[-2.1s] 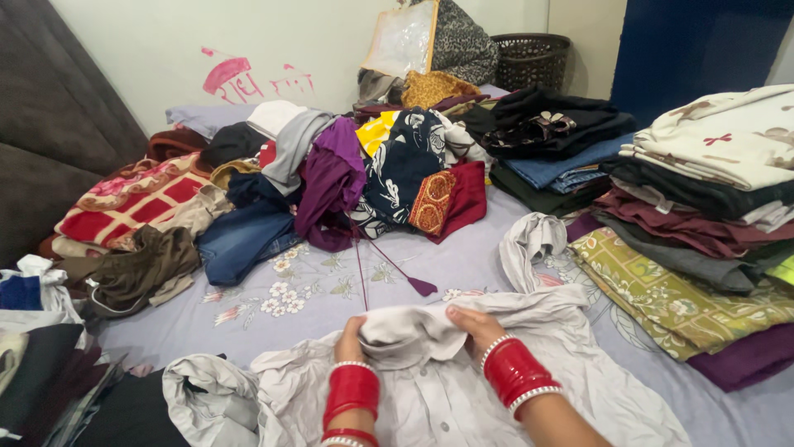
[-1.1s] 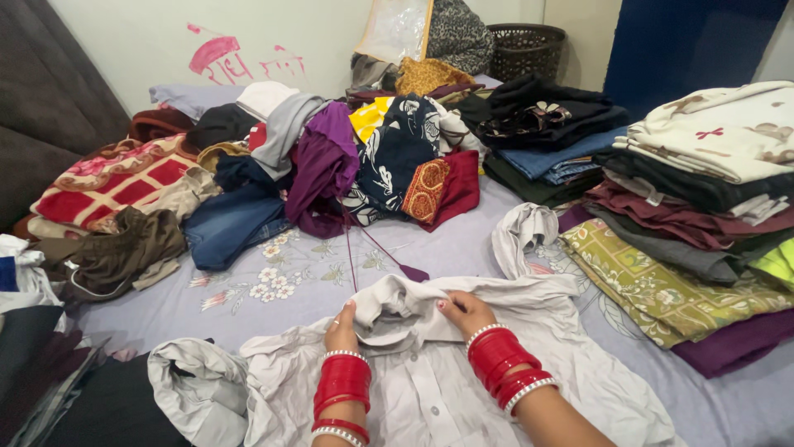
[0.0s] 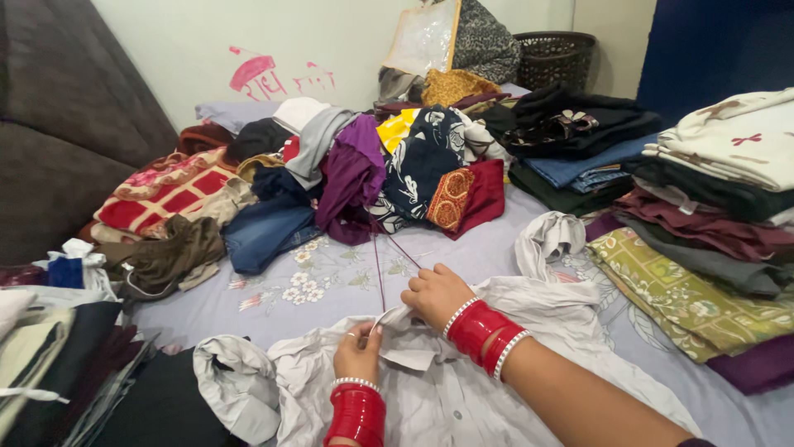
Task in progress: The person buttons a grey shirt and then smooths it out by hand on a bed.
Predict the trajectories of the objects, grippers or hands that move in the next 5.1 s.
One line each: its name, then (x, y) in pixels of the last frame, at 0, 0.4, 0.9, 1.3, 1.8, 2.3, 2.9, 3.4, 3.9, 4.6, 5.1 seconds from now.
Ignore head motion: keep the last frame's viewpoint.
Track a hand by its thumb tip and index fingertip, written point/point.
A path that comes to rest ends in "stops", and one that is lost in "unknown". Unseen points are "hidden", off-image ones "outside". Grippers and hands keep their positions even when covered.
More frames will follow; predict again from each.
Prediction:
light grey button-up shirt: (453, 385) (450, 396) (451, 389) (449, 391) (447, 392) (441, 384) (432, 373) (459, 365) (461, 339) (465, 306) (468, 304)
purple drawstring with tassel: (411, 258) (411, 258) (411, 258) (411, 258) (411, 258) (411, 258) (411, 258) (411, 258) (411, 258) (411, 258) (390, 210)
left hand: (380, 329)/(377, 325) (384, 334)/(394, 336) (397, 344)/(391, 319) (394, 306)/(383, 307) (364, 311)/(357, 300) (357, 299)/(348, 303) (357, 333)/(335, 316) (407, 281)/(400, 279) (417, 276)/(407, 257) (422, 274)/(408, 249) (442, 298)/(444, 278)
right hand: (415, 311)/(415, 305) (412, 291)/(427, 280) (411, 273)/(441, 268) (402, 298)/(422, 278) (431, 288)/(440, 268) (424, 296)/(436, 259) (447, 304)/(443, 290) (521, 289)/(531, 272) (515, 242)/(524, 245) (507, 268)/(506, 246) (398, 245)/(420, 225)

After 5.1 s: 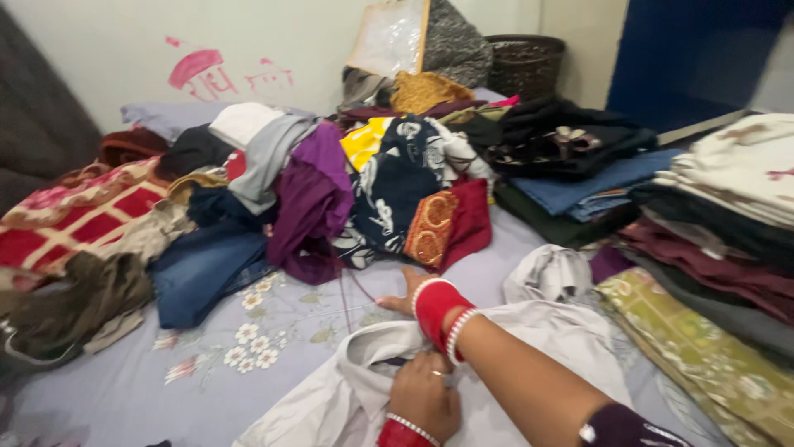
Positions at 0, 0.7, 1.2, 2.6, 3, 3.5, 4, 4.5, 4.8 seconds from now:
light grey button-up shirt: (478, 397) (467, 389) (481, 405) outside (265, 277) (374, 392) (410, 385) (322, 205) (351, 224)
purple drawstring with tassel: (377, 302) (424, 230) (444, 200) stops
left hand: (443, 386)/(445, 359) (441, 379)/(435, 345) (430, 357)/(419, 325) (161, 259)/(199, 279) outside outside outside (34, 142)/(10, 122) (134, 344)/(140, 335)
right hand: (383, 301)/(409, 270) (434, 199)/(415, 179) (512, 396)/(519, 341) outside (465, 190)/(451, 157) (627, 280)/(609, 262) (611, 307)/(597, 296) (556, 121)/(553, 110) (576, 161)/(565, 151)

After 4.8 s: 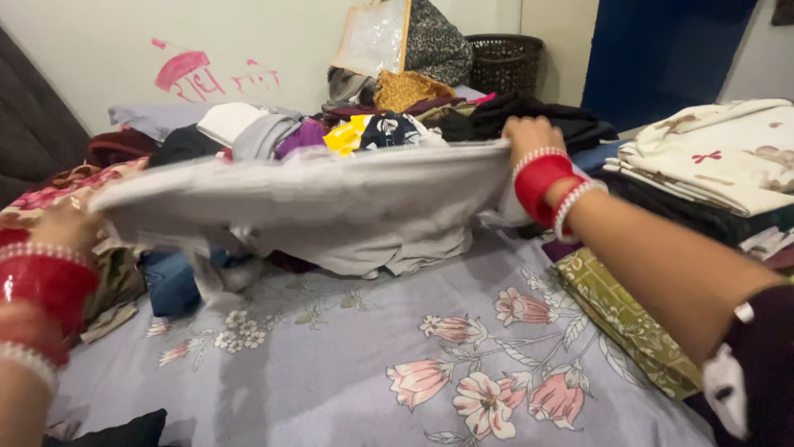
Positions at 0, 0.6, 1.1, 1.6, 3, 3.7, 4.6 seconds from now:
light grey button-up shirt: (329, 205) (388, 364) (389, 380) (381, 427) (381, 409) (379, 409) (398, 406)
left hand: (140, 317)/(145, 311) outside (282, 413)/(269, 397) outside outside/(526, 381) outside/(550, 374) outside
right hand: (517, 144)/(508, 136) (621, 355)/(605, 353) outside/(523, 400) (587, 446)/(586, 440) (605, 408)/(606, 343) (625, 353)/(608, 339) (489, 363)/(491, 325)

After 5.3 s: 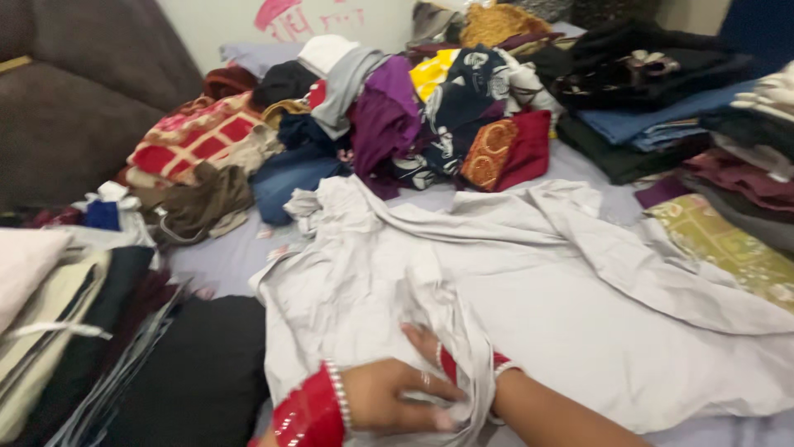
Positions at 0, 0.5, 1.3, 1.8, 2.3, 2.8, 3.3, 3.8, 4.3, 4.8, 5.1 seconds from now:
light grey button-up shirt: (496, 317) (497, 317) (502, 305) (490, 296) (490, 311) (489, 309) (491, 305) (482, 299) (486, 288) (480, 306) (478, 314)
left hand: (421, 391)/(430, 365) (243, 377)/(190, 357) (269, 291)/(254, 281) (294, 311)/(287, 320) (261, 332)/(232, 330) (274, 397)/(257, 396) (262, 290)/(250, 296) (242, 261)/(245, 286) (287, 248)/(276, 238) (344, 307)/(330, 288) (338, 306)/(331, 286)
right hand: (404, 333)/(410, 315) (405, 324)/(410, 297) (410, 324)/(412, 293) (401, 328)/(408, 290) (399, 332)/(407, 294) (410, 319)/(420, 277) (374, 359)/(368, 341) (418, 334)/(410, 297) (409, 332)/(397, 291) (391, 325)/(399, 285) (387, 349)/(387, 312)

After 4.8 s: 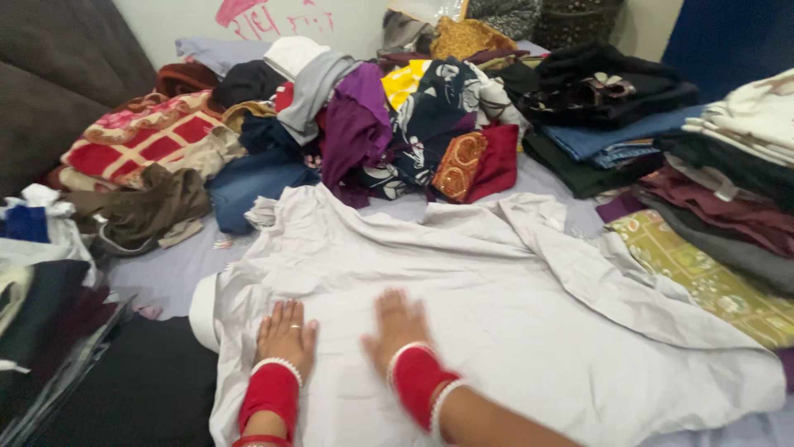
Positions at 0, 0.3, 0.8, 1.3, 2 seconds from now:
light grey button-up shirt: (453, 323) (451, 331) (428, 333) (424, 334) (428, 321)
left hand: (310, 323)/(296, 302) (304, 322)/(297, 301) (306, 327)/(293, 303) (307, 327)/(293, 302) (381, 342)/(356, 307)
right hand: (361, 344)/(370, 301) (356, 369)/(357, 330) (516, 291)/(539, 268) (430, 338)/(439, 299) (412, 382)/(416, 334)

